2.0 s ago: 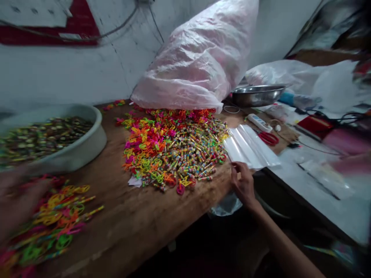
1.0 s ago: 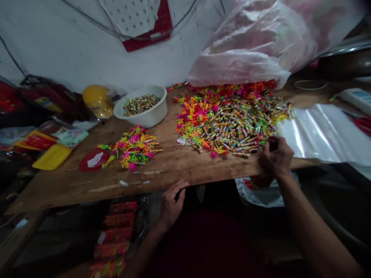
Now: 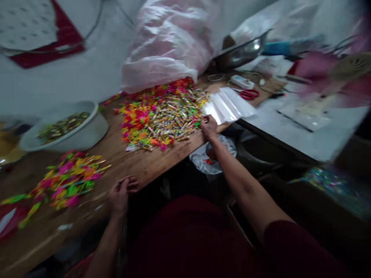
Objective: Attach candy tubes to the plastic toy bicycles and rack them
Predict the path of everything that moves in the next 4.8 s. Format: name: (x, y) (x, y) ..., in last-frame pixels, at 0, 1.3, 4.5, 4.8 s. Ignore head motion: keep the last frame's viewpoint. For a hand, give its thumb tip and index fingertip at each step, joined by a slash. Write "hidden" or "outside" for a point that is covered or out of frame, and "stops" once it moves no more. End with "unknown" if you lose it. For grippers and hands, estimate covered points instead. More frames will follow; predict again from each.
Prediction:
colorful candy tube: hidden hidden (213, 191) (192, 170)

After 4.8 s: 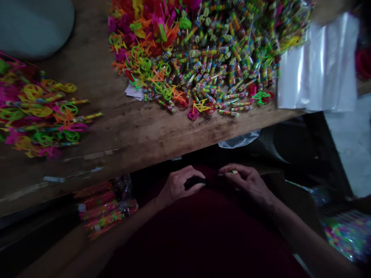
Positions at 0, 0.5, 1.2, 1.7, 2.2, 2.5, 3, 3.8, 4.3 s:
colorful candy tube: (234, 172) (220, 179) (223, 183) (218, 182) (217, 180) (215, 180) (209, 182) (216, 174) (218, 179)
left hand: (203, 184)/(206, 181) (202, 180)/(204, 178) (207, 185)/(203, 186) (205, 180)/(201, 183) (203, 173)/(200, 181) (202, 173)/(197, 180) (202, 173)/(195, 180) (156, 222)/(157, 226) (167, 229)/(170, 218)
right hand: (226, 175)/(220, 174) (213, 184)/(205, 178) (211, 191)/(209, 181) (206, 190)/(204, 176) (207, 182)/(202, 175) (208, 181)/(201, 175) (208, 182)/(201, 178) (209, 176)/(208, 175) (209, 180)/(209, 177)

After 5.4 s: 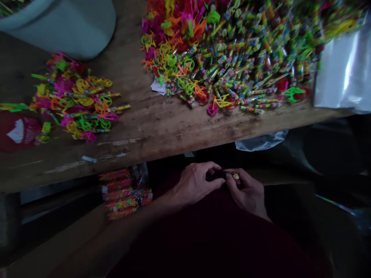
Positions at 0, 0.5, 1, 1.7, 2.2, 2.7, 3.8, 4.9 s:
colorful candy tube: (235, 177) (232, 176) hidden hidden hidden (237, 178) (267, 175) (250, 187)
left hand: (224, 180)/(222, 171) (221, 180)/(216, 175) (221, 182)/(219, 176) (219, 181)/(214, 178) (215, 178)/(212, 181) (222, 186)/(213, 184) (217, 188)/(214, 183) (220, 192)/(214, 186)
right hand: (228, 176)/(224, 174) (226, 176)/(220, 172) (225, 179)/(217, 175) (225, 175)/(216, 170) (222, 182)/(211, 175) (229, 175)/(223, 172) (248, 177)/(240, 172) (236, 191)/(230, 173)

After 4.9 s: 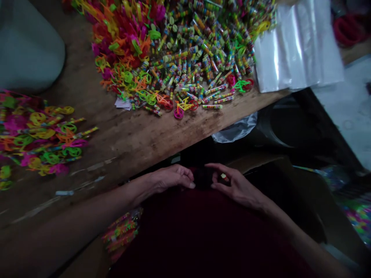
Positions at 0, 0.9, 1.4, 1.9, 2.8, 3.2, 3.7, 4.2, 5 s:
orange toy bicycle with green wheel: hidden hidden hidden hidden hidden (81, 52) (116, 111) (138, 115) (152, 118)
colorful candy tube: (224, 177) hidden hidden hidden hidden (169, 121) (157, 110) (164, 111) (175, 112)
left hand: (197, 189)/(193, 185) (194, 186)/(195, 185) (203, 193)/(199, 188) (168, 170)/(174, 166) (103, 46)/(97, 35) (91, 48)/(97, 51) (114, 112)/(123, 110) (134, 109)/(138, 116) (150, 118)/(155, 113)
right hand: (212, 184)/(206, 169) (262, 168)/(256, 165) unknown

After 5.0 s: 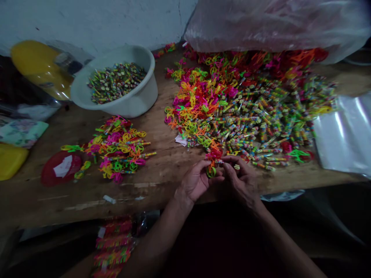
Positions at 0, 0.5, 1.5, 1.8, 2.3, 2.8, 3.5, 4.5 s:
orange toy bicycle with green wheel: (212, 164) (214, 167) (138, 153) hidden hidden hidden hidden hidden
orange toy bicycle with red wheel: (215, 148) (215, 148) (215, 148) (215, 148) (217, 137) (222, 153) (217, 167) (218, 171)
colorful candy tube: (237, 168) (237, 167) (224, 173) (227, 171) (244, 161) (236, 160) (226, 160) (229, 169)
left hand: (210, 163)/(216, 160) (214, 162)/(216, 160) (149, 153)/(137, 143) (177, 149)/(175, 140) (216, 140)/(219, 133) (222, 155)/(221, 153) (216, 162)/(220, 162) (216, 168)/(221, 168)
right hand: (225, 165)/(222, 161) (226, 165)/(223, 162) (214, 175)/(210, 170) (220, 170)/(216, 165) (238, 164)/(234, 153) (227, 160)/(222, 151) (230, 161)/(227, 158) (229, 171)/(227, 167)

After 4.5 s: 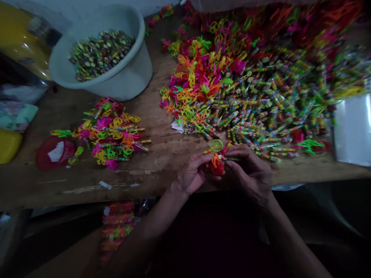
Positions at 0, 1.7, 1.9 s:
orange toy bicycle with red wheel: (217, 161) (125, 139) hidden
colorful candy tube: (228, 159) (134, 138) (132, 137)
left hand: (214, 157)/(219, 158) (128, 132)/(125, 137) (122, 122)/(110, 110)
right hand: (229, 161)/(227, 157) (249, 162)/(247, 154) (241, 159)/(246, 151)

